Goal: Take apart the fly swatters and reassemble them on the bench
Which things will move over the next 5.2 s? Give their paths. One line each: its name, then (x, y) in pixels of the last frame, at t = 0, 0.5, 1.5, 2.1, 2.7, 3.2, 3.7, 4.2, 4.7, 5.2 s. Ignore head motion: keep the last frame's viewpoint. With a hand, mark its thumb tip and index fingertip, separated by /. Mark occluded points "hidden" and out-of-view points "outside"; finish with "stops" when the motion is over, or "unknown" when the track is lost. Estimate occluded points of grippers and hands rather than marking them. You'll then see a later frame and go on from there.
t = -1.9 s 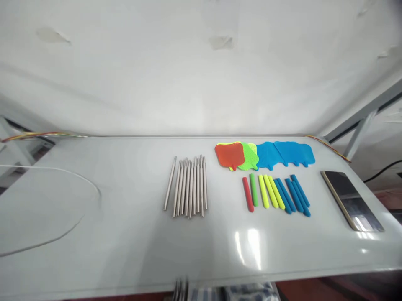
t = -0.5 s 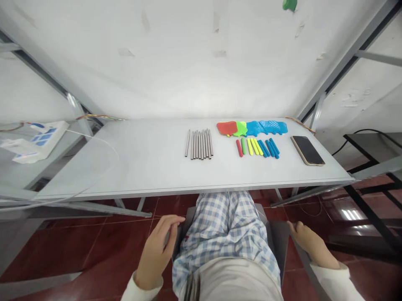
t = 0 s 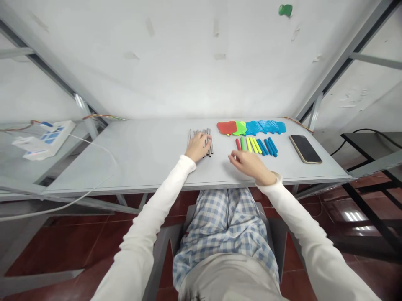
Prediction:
red handle grip: (238, 145) (239, 147) (241, 151) (227, 141) (229, 140) (229, 134) (233, 136) stops
metal rod: (211, 143) (208, 140) (201, 134) (215, 137) (208, 131) (205, 129) (212, 128) (220, 123) (221, 125) (218, 127)
metal rod: (188, 140) (188, 140) (173, 142) (150, 141) (150, 141) (150, 141) (150, 141) (150, 141) hidden hidden
bunch of metal rods: (200, 140) (202, 138) (187, 139) (185, 142) (185, 142) (185, 142) (185, 142) (185, 142) (185, 142) (189, 144)
left hand: (210, 141)/(211, 141) (213, 143)/(209, 144) (201, 139)/(199, 139) (216, 133)/(214, 135) (209, 129)/(209, 130) (205, 128)/(206, 127) (213, 126)/(215, 125) (180, 138)/(177, 134) unknown
right hand: (230, 157)/(234, 161) (228, 135)/(230, 137) (233, 141)/(239, 141) (228, 145)/(227, 141) (234, 143)/(231, 140) (234, 137)/(230, 134) (231, 130)/(227, 132) (228, 134)/(233, 139) (228, 135)/(234, 141) (227, 137)/(232, 143)

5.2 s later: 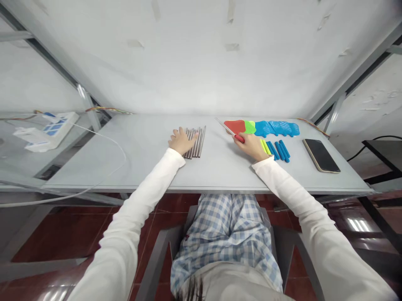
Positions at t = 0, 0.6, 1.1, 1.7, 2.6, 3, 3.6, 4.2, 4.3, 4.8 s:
red handle grip: (240, 139) (238, 139) (236, 141) (239, 136) (239, 130) (236, 132) (232, 140) (215, 133) (212, 133) (209, 136)
metal rod: (226, 127) (224, 129) (219, 130) (216, 131) (216, 129) (216, 130) (214, 124) (229, 130) (227, 130) (224, 133)
bunch of metal rods: (193, 144) (186, 140) (180, 143) stops
left hand: (196, 135)/(182, 129) (193, 142)/(177, 131) (228, 127)/(229, 131) (215, 124)/(215, 129) (213, 124)/(212, 128) (222, 127)/(226, 128) (221, 124)/(229, 130) (223, 134)/(220, 132) (220, 134)/(217, 132) (218, 134)/(215, 135)
right hand: (235, 138)/(240, 144) (234, 139)/(238, 145) (231, 141)/(234, 143) (241, 138)/(240, 140) (243, 130)/(237, 126) (239, 132)/(233, 129) (231, 135)/(230, 136) (229, 134)/(236, 119) (230, 136)/(236, 118) (240, 122)/(241, 118)

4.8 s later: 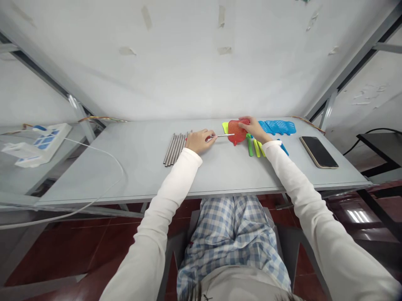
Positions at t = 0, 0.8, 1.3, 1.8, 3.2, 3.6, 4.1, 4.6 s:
red swatter head: (237, 131) (245, 124) (247, 123) (248, 131) (251, 132) stops
red handle grip: (208, 139) (202, 136) (202, 136) (203, 136) (191, 143) stops
left hand: (217, 137)/(214, 138) (214, 133)/(210, 133) (213, 133)/(209, 133) (215, 135)/(210, 135) (223, 140)/(218, 141) stops
right hand: (237, 124)/(238, 119) (250, 126)/(249, 121) (251, 126)/(247, 121) (249, 134)/(246, 126) (248, 133)/(246, 128) (247, 135)/(244, 131) (247, 133)/(243, 130) (252, 128)/(247, 128)

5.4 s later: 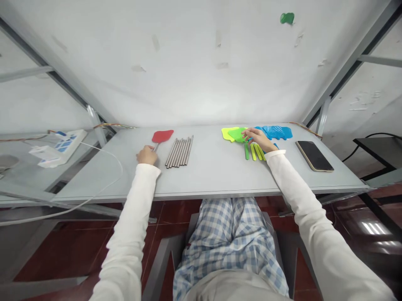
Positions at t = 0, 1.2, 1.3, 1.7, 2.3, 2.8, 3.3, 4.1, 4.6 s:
green handle grip: (247, 151) (246, 153) (246, 153) (240, 145) (237, 141) (235, 140) (235, 141) (233, 141) (226, 144)
metal rod: (189, 151) (194, 140) (195, 140) (200, 139) (205, 140) (207, 137) (207, 138) (207, 138) (203, 138)
right hand: (245, 132)/(242, 135) (239, 149)/(245, 150) (238, 150)/(243, 150) (236, 146)/(238, 146) (238, 144)/(236, 142) (237, 143)/(234, 141) (237, 141)/(233, 140) (231, 144)/(230, 141) (233, 139)/(229, 141)

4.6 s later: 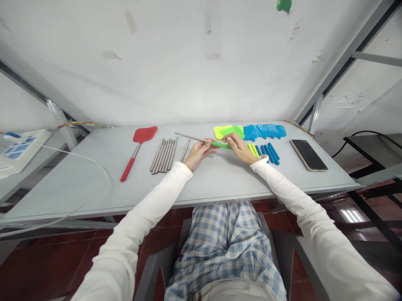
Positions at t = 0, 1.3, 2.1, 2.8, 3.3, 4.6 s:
green swatter head: (231, 131) (242, 120) (245, 121) (248, 122) (248, 122) (244, 136)
green handle grip: (220, 145) (180, 144) (176, 145) hidden hidden (174, 156)
metal rod: (193, 138) (218, 145) (214, 136) (216, 136) (216, 137) (215, 145)
left hand: (211, 140)/(215, 143) (207, 146)/(207, 143) (203, 141)/(203, 138) (203, 142)/(204, 139) (205, 143)/(204, 144) (208, 149)/(201, 151)
right hand: (228, 139)/(223, 141) (245, 129)/(248, 129) (238, 132)/(241, 128) (238, 134)/(239, 127) (238, 133)/(237, 129) (242, 136)/(242, 133)

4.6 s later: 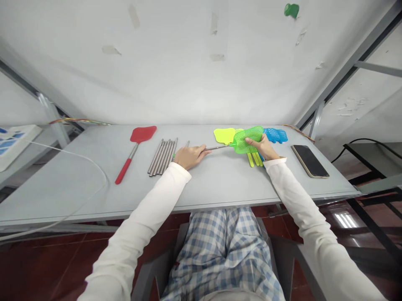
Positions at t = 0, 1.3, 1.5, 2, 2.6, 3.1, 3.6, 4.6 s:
green swatter head: (247, 140) (247, 140) (246, 140) (240, 143) (238, 143) (233, 146) (135, 127) (151, 132)
green handle grip: (174, 158) (174, 157) (173, 158) (175, 158) (173, 155) (160, 161) (150, 163) (131, 166)
metal rod: (217, 148) (217, 147) (217, 149) (212, 150) (210, 149) (203, 153) (127, 148) (141, 148)
left hand: (209, 152)/(202, 153) (211, 152)/(207, 149) (211, 153)/(208, 148) (213, 153)/(211, 149) (211, 152)/(207, 148) (201, 154)/(199, 152) (130, 157)/(128, 149) (169, 150)/(170, 147)
right hand: (245, 140)/(244, 137) (244, 141)/(242, 137) (242, 141)/(242, 137) (235, 145)/(235, 140) (237, 143)/(236, 139) (236, 150)/(231, 143) (236, 146)/(230, 145) (244, 143)/(241, 144)

